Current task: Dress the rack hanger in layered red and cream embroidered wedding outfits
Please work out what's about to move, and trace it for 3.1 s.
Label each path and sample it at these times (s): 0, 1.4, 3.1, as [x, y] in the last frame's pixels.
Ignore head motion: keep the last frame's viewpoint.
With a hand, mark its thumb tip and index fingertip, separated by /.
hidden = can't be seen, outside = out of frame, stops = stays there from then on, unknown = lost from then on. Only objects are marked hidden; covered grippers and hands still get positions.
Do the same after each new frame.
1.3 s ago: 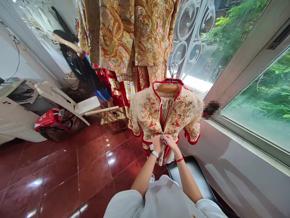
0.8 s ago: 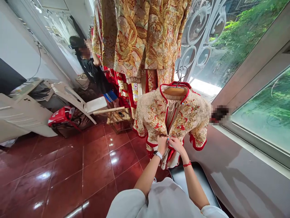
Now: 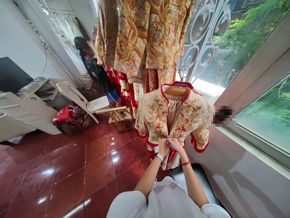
left hand: [168, 142]/[169, 144] [168, 135]/[168, 135] [142, 92]/[143, 98]
right hand: [167, 140]/[169, 145] [169, 129]/[171, 134] [211, 103]/[209, 107]

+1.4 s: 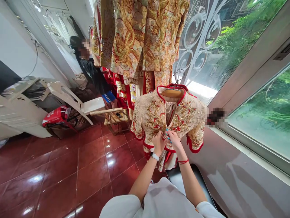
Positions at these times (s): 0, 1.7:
left hand: [164, 136]/[164, 136] [138, 93]/[139, 99]
right hand: [165, 130]/[167, 135] [205, 104]/[203, 108]

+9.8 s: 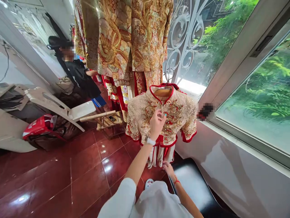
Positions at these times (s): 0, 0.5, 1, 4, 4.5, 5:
cream embroidered jacket with red trim: [162, 116] [161, 117] [161, 117] hidden [250, 206] [250, 206]
cream skirt with red stripes: hidden [162, 156] [162, 156] [158, 133] [162, 122] [162, 126]
left hand: [163, 117]/[160, 112] [160, 112]/[162, 115] [163, 127]/[166, 129] [128, 128]/[124, 128] [153, 122]/[152, 118] [165, 168]/[166, 172]

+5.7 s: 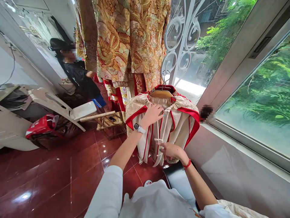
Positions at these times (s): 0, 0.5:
left hand: [162, 113]/[164, 110] [156, 114]/[163, 113]
right hand: [162, 150]/[159, 148] [166, 134]/[166, 137]

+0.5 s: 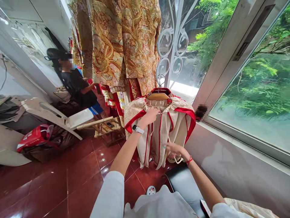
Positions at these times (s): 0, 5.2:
cream skirt with red stripes: [159, 130] [220, 190]
right hand: [165, 134]/[165, 138] [191, 173]/[190, 170]

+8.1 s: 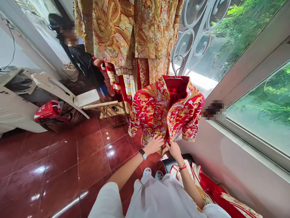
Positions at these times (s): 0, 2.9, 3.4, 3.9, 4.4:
red embroidered jacket: [166, 112] hidden [253, 201] stops
red embroidered skirt: hidden [160, 126] [152, 115] [157, 111] [162, 110]
left hand: [160, 147]/[164, 145] [139, 124]/[137, 125] [127, 118]/[124, 121] [141, 119]/[137, 114] [165, 121]/[165, 121]

